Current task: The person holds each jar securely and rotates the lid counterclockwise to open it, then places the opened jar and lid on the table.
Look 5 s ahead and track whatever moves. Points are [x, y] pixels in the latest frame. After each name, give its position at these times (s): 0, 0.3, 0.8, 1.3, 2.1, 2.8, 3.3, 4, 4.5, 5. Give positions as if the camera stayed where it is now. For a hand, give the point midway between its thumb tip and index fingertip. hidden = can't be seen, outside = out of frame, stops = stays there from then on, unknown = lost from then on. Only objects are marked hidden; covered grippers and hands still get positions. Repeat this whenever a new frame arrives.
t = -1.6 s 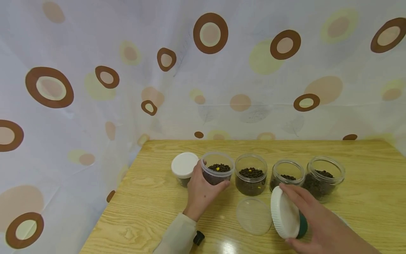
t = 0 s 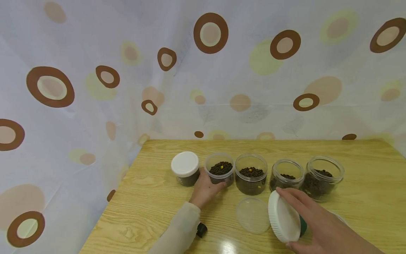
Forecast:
white ribbed screw lid: [284, 217] [283, 217] [268, 216] [244, 208] [218, 207] [217, 210] stops
left hand: [220, 172] [216, 174] [211, 183] [201, 182] [193, 179] [192, 181] [190, 181] [189, 176] [184, 168] [186, 166]
right hand: [280, 211] [279, 211] [267, 208] [239, 199] [217, 202] [218, 208] [221, 206] [252, 192] [272, 192] [279, 197]

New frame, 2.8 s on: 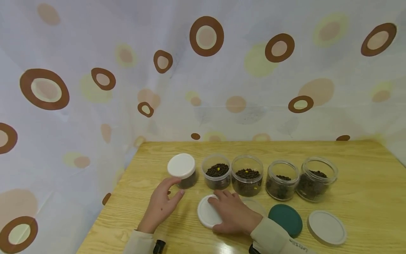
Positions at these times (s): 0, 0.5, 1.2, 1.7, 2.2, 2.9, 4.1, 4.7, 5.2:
labelled plastic jar of dark beans: [185, 179] [185, 179] [185, 179] [185, 179] [185, 179] [186, 179] [183, 175] [203, 180] [216, 191]
white ribbed screw lid: [181, 166] [181, 166] [181, 166] [181, 166] [181, 166] [182, 166] [180, 159] [212, 170] [230, 185]
left hand: [189, 183] [186, 183] [185, 178] [181, 170] [183, 168] [187, 168] [186, 163] [216, 172] [234, 187]
right hand: [215, 210] [217, 208] [248, 193] [268, 193] [275, 198] [281, 199] [287, 194] [285, 196] [282, 196]

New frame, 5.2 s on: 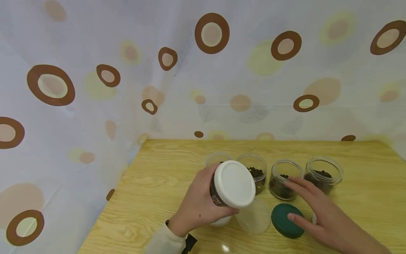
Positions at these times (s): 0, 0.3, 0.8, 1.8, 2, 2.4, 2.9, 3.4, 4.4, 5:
labelled plastic jar of dark beans: [220, 189] [230, 200] [238, 209] [248, 211] [247, 211] [249, 213] [249, 218] [248, 213] [247, 215] [247, 212]
white ribbed screw lid: [235, 184] [246, 196] [254, 204] [265, 208] [266, 209] [268, 210] [268, 215] [266, 210] [265, 214] [264, 208]
left hand: [239, 185] [247, 193] [254, 203] [259, 206] [258, 206] [260, 206] [264, 212] [262, 208] [259, 210] [259, 206]
right hand: [286, 196] [283, 195] [280, 196] [261, 201] [262, 201] [261, 202] [263, 210] [270, 203] [265, 209] [267, 200]

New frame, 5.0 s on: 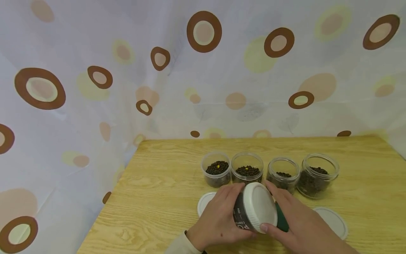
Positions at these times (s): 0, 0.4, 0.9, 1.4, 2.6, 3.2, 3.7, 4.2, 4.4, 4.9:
right hand: [263, 199] [263, 202] [262, 210] [264, 198] [263, 199] [257, 208] [260, 200] [264, 196] [260, 202] [259, 206]

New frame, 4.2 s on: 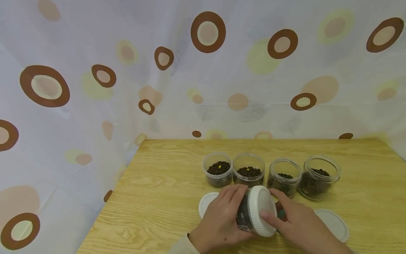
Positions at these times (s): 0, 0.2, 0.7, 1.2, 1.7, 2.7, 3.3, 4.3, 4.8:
labelled plastic jar of dark beans: [245, 213] [244, 216] [243, 215] [242, 212] [243, 216] [239, 209] [194, 168] [186, 169] [185, 169]
left hand: [257, 206] [257, 208] [256, 209] [254, 206] [256, 209] [247, 205] [200, 166] [190, 166] [185, 172]
right hand: [266, 197] [262, 203] [261, 207] [265, 196] [259, 208] [260, 204] [264, 208] [262, 208] [259, 209]

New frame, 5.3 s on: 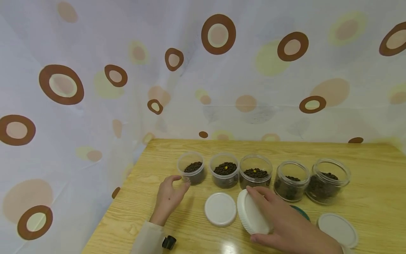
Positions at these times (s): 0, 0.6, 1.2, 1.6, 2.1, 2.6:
white ribbed screw lid: [254, 212] [219, 208] [196, 203] [184, 207] [187, 208] [190, 204]
left hand: [190, 177] [178, 191] [167, 193] [164, 194] [166, 196] [168, 196]
right hand: [249, 206] [219, 204] [198, 199] [186, 203] [190, 211] [191, 208]

